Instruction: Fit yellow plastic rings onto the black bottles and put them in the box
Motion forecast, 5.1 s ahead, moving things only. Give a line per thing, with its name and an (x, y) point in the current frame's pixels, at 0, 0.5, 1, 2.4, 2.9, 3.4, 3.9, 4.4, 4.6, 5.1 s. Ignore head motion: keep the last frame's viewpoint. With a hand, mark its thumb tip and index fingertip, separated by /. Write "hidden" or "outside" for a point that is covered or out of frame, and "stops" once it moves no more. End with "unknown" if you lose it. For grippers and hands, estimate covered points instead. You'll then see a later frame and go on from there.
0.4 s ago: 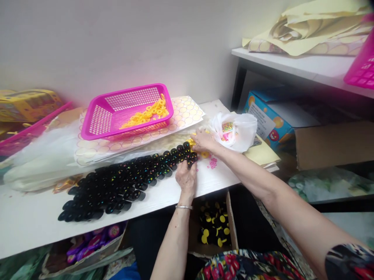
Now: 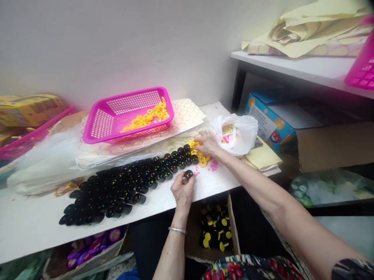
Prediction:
small black bottle: (188, 176) (198, 180) (204, 181) (201, 185) stops
left hand: (194, 176)/(189, 173) (204, 183)/(199, 176) (210, 185)/(206, 178) (208, 188)/(206, 186) (208, 187)/(207, 184) (206, 188)/(206, 185) (207, 187)/(205, 186) (209, 188)/(205, 183) (209, 188)/(203, 182) (206, 186)/(202, 180)
right hand: (195, 148)/(194, 142) (218, 166)/(216, 169) (216, 173)/(215, 176) (205, 183)/(205, 185) (205, 182)/(204, 185) (210, 168)/(209, 170) (204, 165)/(205, 166) (204, 163)/(202, 162) (205, 163)/(202, 163) (204, 166)/(202, 167)

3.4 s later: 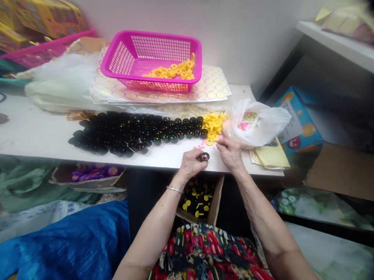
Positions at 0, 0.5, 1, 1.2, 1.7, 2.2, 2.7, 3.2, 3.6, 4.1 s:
yellow plastic ring with handle: hidden hidden hidden hidden (208, 133) (207, 140) (207, 152) (205, 154) (206, 155) (206, 158)
left hand: (205, 161)/(205, 159) (206, 161)/(205, 160) (208, 162)/(205, 156) (209, 162)/(205, 155) (207, 159)/(204, 153) (204, 142)/(203, 139) (202, 146)/(201, 154) (205, 150)/(206, 155) stops
right hand: (217, 145)/(214, 146) (210, 142)/(210, 143) (211, 139)/(209, 138) (212, 140)/(208, 139) (209, 142)/(207, 143) (211, 146)/(210, 150) (207, 156)/(207, 156) (205, 158)/(202, 156) (207, 152)/(204, 151) (207, 151)/(205, 155)

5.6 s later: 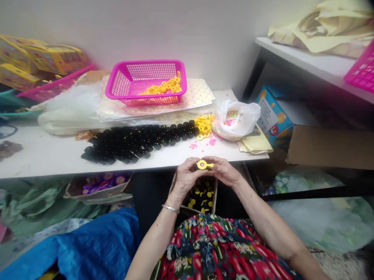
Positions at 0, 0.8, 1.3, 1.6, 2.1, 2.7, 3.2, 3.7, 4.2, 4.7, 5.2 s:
small black bottle: (202, 166) (213, 183) (197, 185) hidden hidden hidden hidden hidden hidden hidden hidden
yellow plastic ring with handle: (203, 164) (214, 180) hidden hidden hidden hidden hidden hidden hidden hidden hidden
small black bottle: hidden hidden hidden (170, 142) (180, 147) (189, 152) stops
left hand: (206, 170)/(202, 162) (214, 185)/(216, 183) (186, 164)/(187, 161) (175, 143)/(172, 148) (183, 148)/(181, 150) (192, 156)/(189, 152) stops
right hand: (213, 165)/(205, 159) (211, 188)/(205, 176) (203, 198)/(200, 191) (205, 194)/(201, 194) (202, 143)/(198, 143) (201, 150)/(202, 152) (190, 149)/(191, 153) (193, 145)/(192, 146) (200, 137)/(200, 138) (203, 137)/(201, 139) (192, 143)/(190, 145)

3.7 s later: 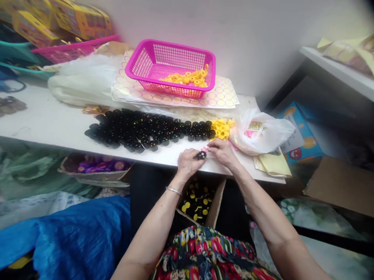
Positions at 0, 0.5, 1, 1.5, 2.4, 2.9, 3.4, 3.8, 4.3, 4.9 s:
small black bottle: (201, 156) (200, 156) (200, 156) (199, 155) (203, 164) (202, 156) (203, 160) (202, 159) (203, 162) (214, 183)
yellow plastic ring with handle: hidden hidden (203, 145) (201, 145) (205, 161) (202, 153) (203, 157) (202, 155) (204, 159) (216, 181)
left hand: (203, 160)/(201, 156) (203, 161)/(200, 157) (204, 161)/(200, 155) (203, 160)/(200, 155) (204, 155)/(199, 156) (200, 148)/(200, 154) (204, 150)/(204, 155) (204, 149)/(201, 155) (212, 166)/(207, 156) (219, 190)/(219, 175)
right hand: (207, 149)/(206, 150) (215, 142)/(214, 142) (218, 142)/(215, 143) (205, 146)/(202, 147) (202, 167)/(200, 160) (201, 158)/(200, 154) (204, 153)/(200, 151) (202, 150)/(201, 153) (205, 155)/(206, 157) (221, 169)/(212, 173)

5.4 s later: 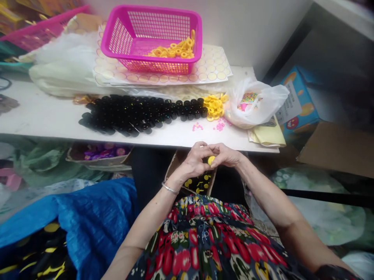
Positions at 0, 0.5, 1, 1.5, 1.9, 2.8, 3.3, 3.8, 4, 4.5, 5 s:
small black bottle: (209, 162) (208, 167) (190, 163) hidden hidden hidden hidden hidden hidden hidden hidden
small black bottle: hidden hidden hidden (166, 117) (184, 128) (192, 132) stops
left hand: (213, 167)/(217, 159) (209, 168)/(214, 168) (180, 147)/(185, 137) (171, 119)/(167, 122) (188, 131)/(185, 128) (195, 137)/(194, 130) stops
right hand: (213, 166)/(202, 155) (209, 172)/(199, 162) (195, 177)/(190, 172) unknown

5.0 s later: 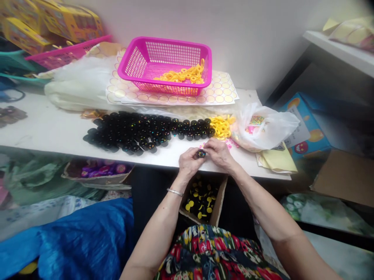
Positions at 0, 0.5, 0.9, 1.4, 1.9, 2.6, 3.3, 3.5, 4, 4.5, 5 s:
yellow plastic ring with handle: hidden hidden (215, 140) (216, 137) (219, 150) (201, 153) (204, 151) (203, 154) stops
left hand: (204, 159)/(203, 151) (202, 159)/(203, 153) (203, 159)/(202, 152) (204, 161)/(201, 148) (208, 152)/(204, 147) (190, 145)/(191, 151) (203, 149)/(202, 150) (203, 149)/(202, 151) (204, 148)/(201, 153) stops
right hand: (206, 149)/(204, 152) (202, 152)/(201, 157) (215, 143)/(212, 143) (219, 141)/(216, 144) (224, 150)/(227, 150) (201, 157)/(201, 150) (202, 153)/(202, 151) (204, 147)/(202, 150) (201, 149)/(202, 151) stops

